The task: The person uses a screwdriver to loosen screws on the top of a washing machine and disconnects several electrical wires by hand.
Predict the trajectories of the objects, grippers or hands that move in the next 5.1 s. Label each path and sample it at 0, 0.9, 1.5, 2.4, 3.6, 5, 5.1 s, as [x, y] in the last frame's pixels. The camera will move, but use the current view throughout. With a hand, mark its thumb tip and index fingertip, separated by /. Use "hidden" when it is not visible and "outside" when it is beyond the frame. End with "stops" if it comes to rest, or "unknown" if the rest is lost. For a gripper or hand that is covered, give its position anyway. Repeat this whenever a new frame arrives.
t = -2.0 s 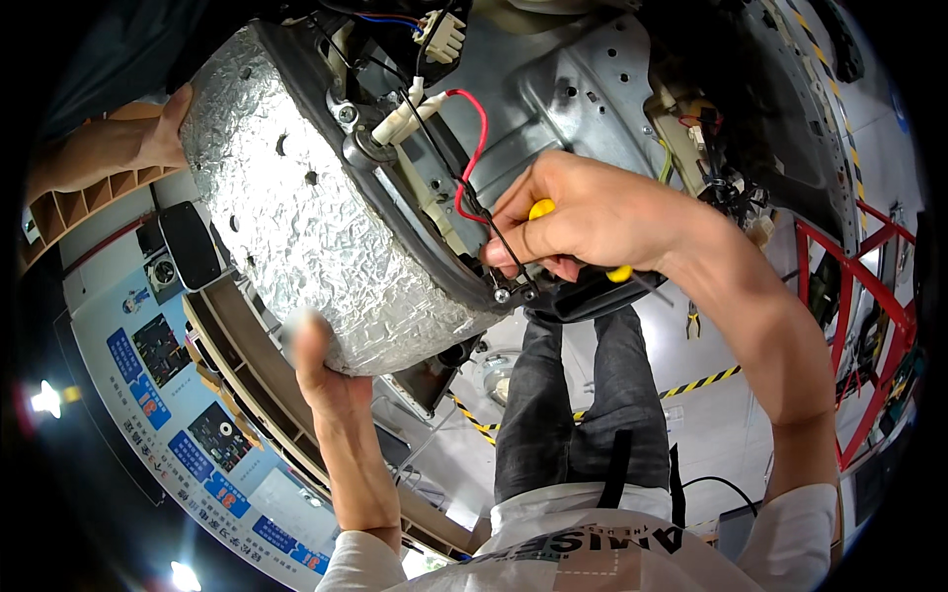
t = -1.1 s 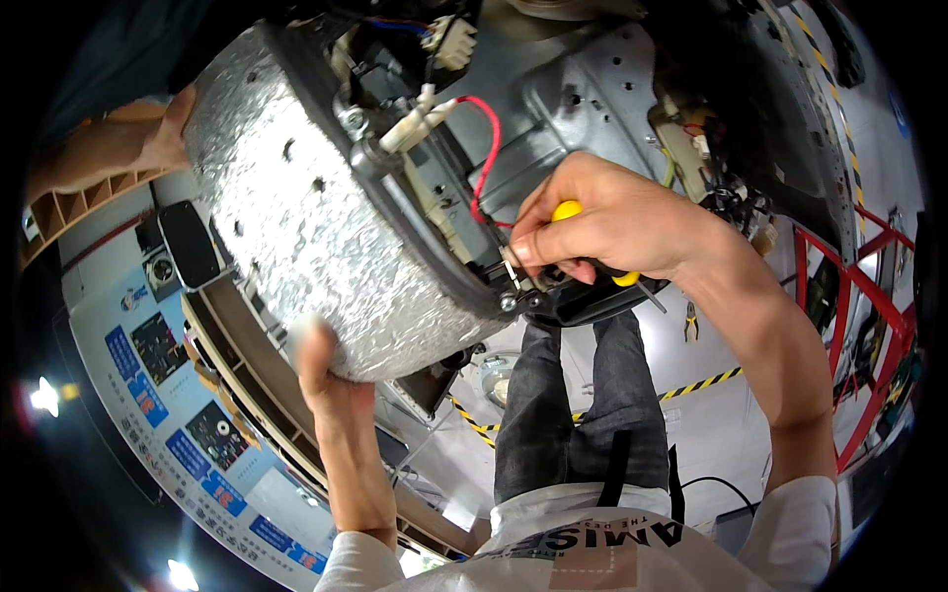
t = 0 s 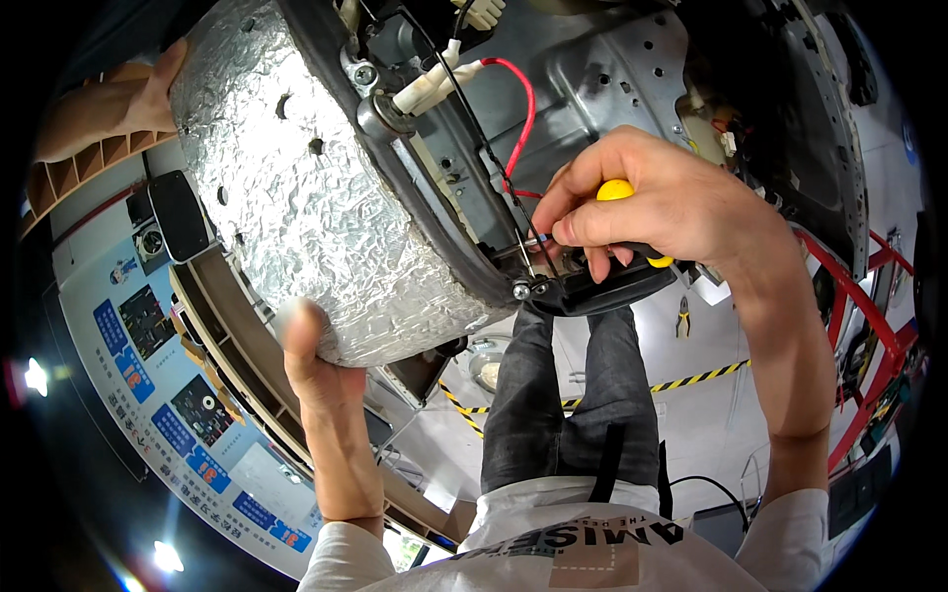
yellow and black screwdriver: [646, 249] [571, 216] [582, 200] [589, 192] [545, 456] [267, 284] [267, 284]
foil-covered dryer duct assembly: [326, 192] [321, 190] [322, 188] [329, 187] [359, 254] [356, 217] [356, 216]
metal sensor probe with wire: [527, 243] [493, 258] [504, 249] [507, 243] hidden hidden hidden
left hand: [291, 312]/[318, 260] [282, 316]/[312, 258] [283, 325]/[312, 274] [287, 308]/[316, 258] [551, 475]/[563, 430] [282, 272]/[313, 250] [283, 270]/[313, 247]
right hand: [575, 236]/[549, 237] [511, 254]/[536, 271] [521, 239]/[542, 264] [533, 224]/[544, 243] [524, 428]/[517, 447] [507, 228]/[546, 246] [509, 230]/[546, 249]

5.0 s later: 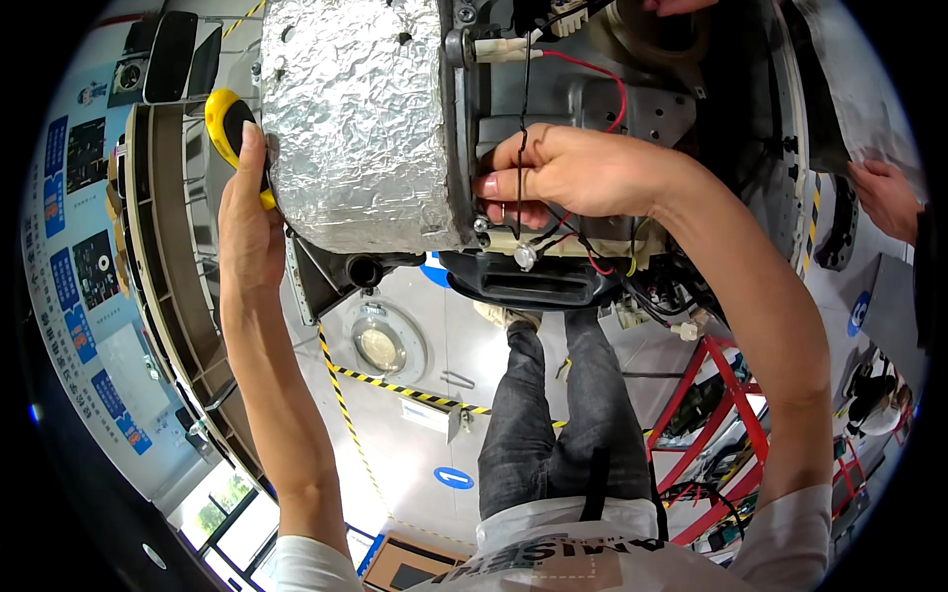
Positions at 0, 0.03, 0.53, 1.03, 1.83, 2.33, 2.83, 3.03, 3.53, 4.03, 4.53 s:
foil-covered dryer duct assembly: [367, 111] [368, 110] [376, 92] [380, 90] [386, 85] [388, 84] [382, 80] [382, 81] [382, 82] [377, 41] [374, 18]
metal sensor probe with wire: hidden hidden hidden [510, 200] [499, 199] [497, 199] [499, 193] [510, 201] [524, 195] [646, 200] [663, 162]
left hand: [259, 135]/[291, 133] [262, 133]/[293, 129] [246, 146]/[280, 125] [248, 140]/[283, 118] [259, 135]/[295, 119] [268, 133]/[300, 123] [271, 130]/[306, 122] [275, 130]/[309, 122] [278, 127]/[314, 119] [267, 143]/[305, 134] [291, 147]/[304, 141]
right hand: [476, 188]/[497, 220] [477, 191]/[497, 222] [476, 206]/[493, 225] [481, 206]/[507, 229] [513, 203]/[512, 222] [515, 198]/[527, 226] [514, 191]/[526, 227] [520, 203]/[535, 206] [558, 204]/[591, 214] [660, 184]/[627, 192] [674, 171]/[635, 161]

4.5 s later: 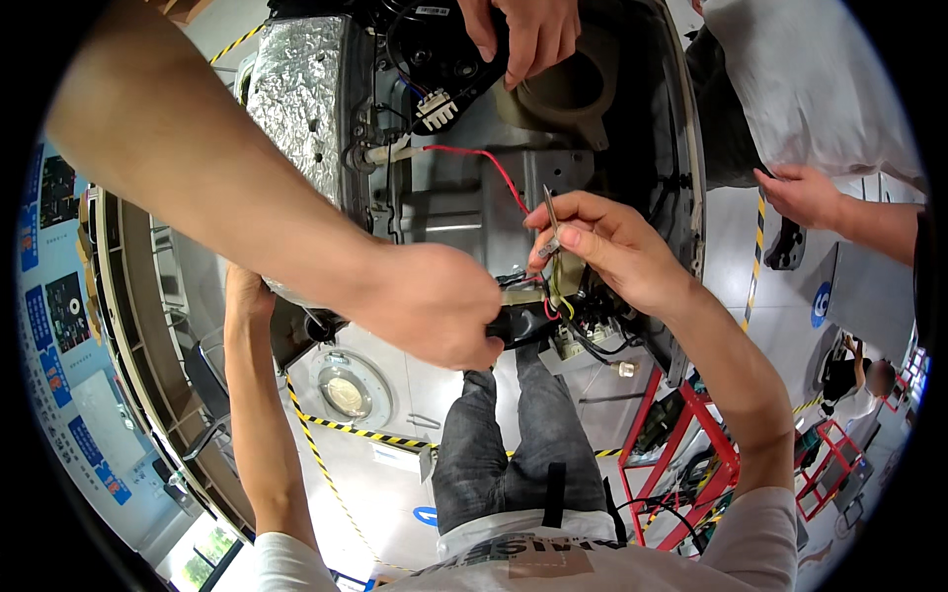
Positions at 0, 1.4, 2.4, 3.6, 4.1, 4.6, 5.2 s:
yellow and black screwdriver: hidden [207, 404] [230, 493] stops
foil-covered dryer duct assembly: [314, 118] [256, 238] stops
metal sensor probe with wire: [552, 225] [554, 224] [545, 285] hidden hidden hidden hidden
left hand: [254, 220]/[265, 212] [165, 385]/[203, 398] [188, 477]/[227, 488] [181, 466]/[221, 483] [188, 465]/[229, 483] stops
right hand: [561, 233]/[530, 226] [565, 256]/[555, 242] [565, 278]/[563, 269] [656, 378]/[654, 372] [635, 386]/[633, 381] [617, 393]/[616, 388] [580, 416]/[579, 406]

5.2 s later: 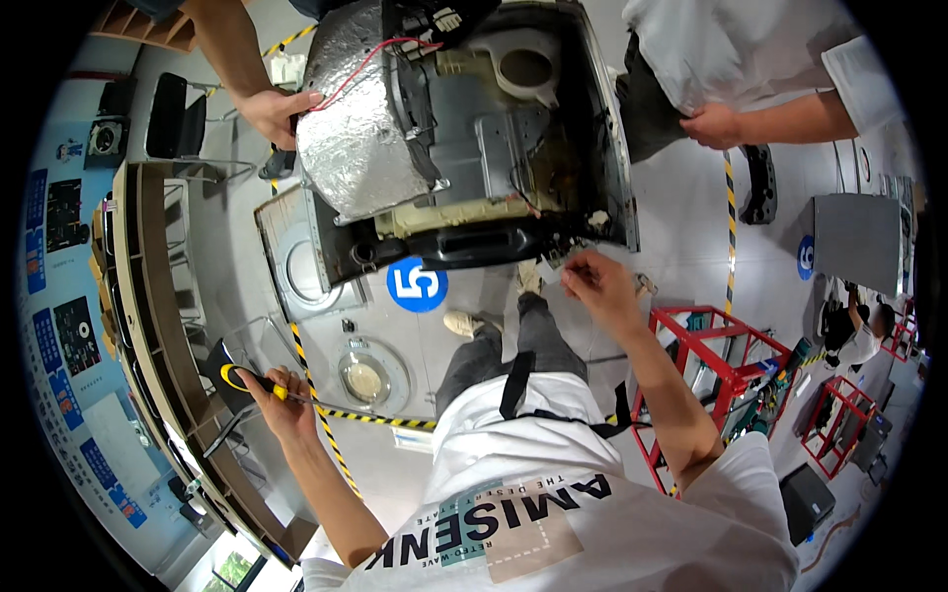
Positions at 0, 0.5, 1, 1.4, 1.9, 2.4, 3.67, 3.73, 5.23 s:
yellow and black screwdriver: [275, 389] [286, 382] [285, 392] [292, 402] [289, 405] [292, 391] [399, 299] [405, 300] [338, 360]
left hand: [237, 373]/[277, 389] [249, 367]/[285, 383] [246, 378]/[281, 392] [252, 387]/[288, 401] [252, 390]/[286, 402] [253, 377]/[284, 387] [348, 265]/[390, 312] [368, 257]/[411, 305] [302, 343]/[342, 365]
right hand: [567, 274]/[566, 273] [556, 268]/[557, 268] [548, 277]/[547, 278] [537, 299]/[538, 301] [515, 308]/[516, 309] [501, 312]/[502, 309] [481, 341]/[481, 315] [476, 347]/[477, 317] [398, 407]/[402, 394]

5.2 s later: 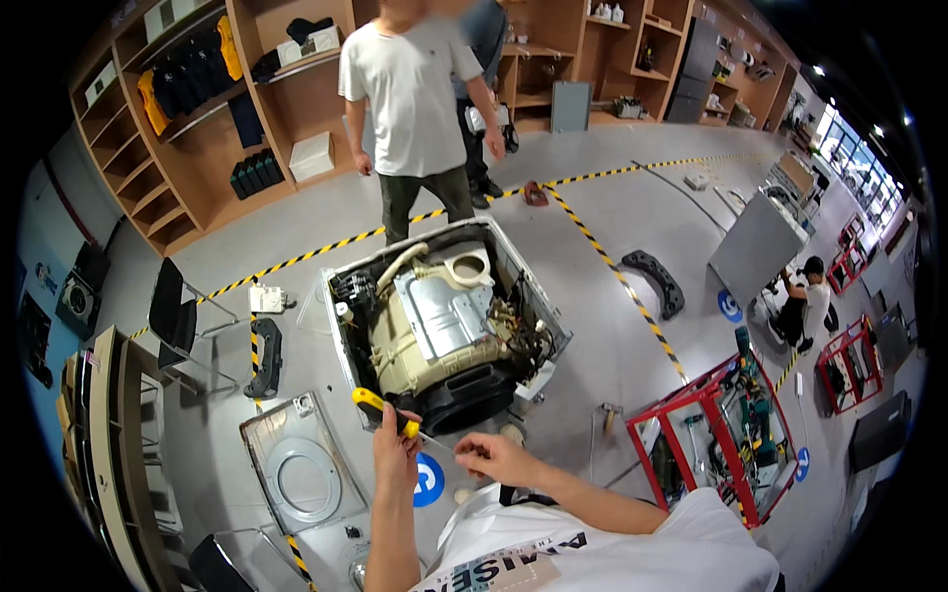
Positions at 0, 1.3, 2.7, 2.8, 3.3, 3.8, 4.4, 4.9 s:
yellow and black screwdriver: [406, 426] [483, 403] [423, 439] [430, 447] [440, 467] [437, 472] [426, 462] [501, 379]
small metal screws: hidden [427, 461] [396, 520] [393, 512] hidden hidden hidden hidden
left hand: [381, 407]/[412, 423] [377, 441]/[427, 423] [385, 514]/[395, 518] [383, 505]/[393, 510] [378, 475]/[402, 480] [392, 467]/[406, 477] [381, 452]/[394, 466] [417, 369]/[431, 383]
right hand: [458, 460]/[456, 459] [511, 436]/[508, 445] [468, 441]/[475, 435] [474, 447]/[484, 440] [484, 463]/[494, 456] [481, 469]/[489, 463] [494, 459]/[500, 457] [540, 385]/[545, 385]

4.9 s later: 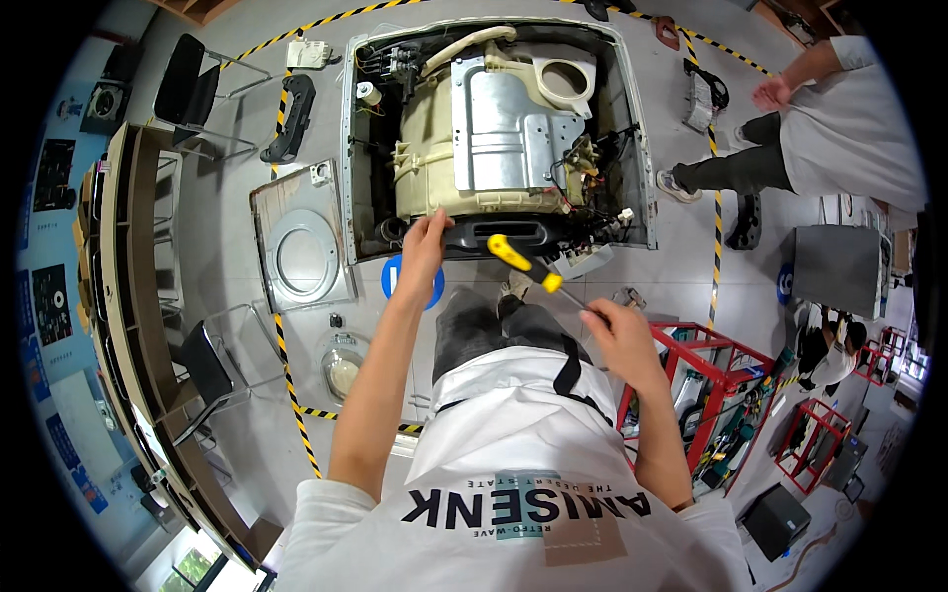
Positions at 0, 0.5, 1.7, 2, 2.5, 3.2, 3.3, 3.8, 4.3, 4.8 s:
yellow and black screwdriver: [544, 275] [653, 286] [626, 272] [629, 285] [629, 290] [559, 265] [553, 266] [537, 275] [507, 271] [508, 271]
left hand: [438, 208]/[452, 227] [467, 155]/[456, 173] [468, 173]/[449, 197] [463, 168]/[452, 190] [454, 158]/[441, 178] [534, 207]/[553, 234] [533, 210]/[547, 234] [517, 227]/[522, 244] [486, 228]/[489, 245] [488, 223]/[492, 245]
right hand: [587, 316]/[592, 313] [666, 329]/[667, 341] [634, 314]/[634, 328] [633, 328]/[633, 335] [635, 331]/[635, 341] [581, 318]/[584, 323] [578, 317]/[582, 323] [568, 325]/[570, 330] [542, 322]/[548, 324] [536, 325]/[544, 325]

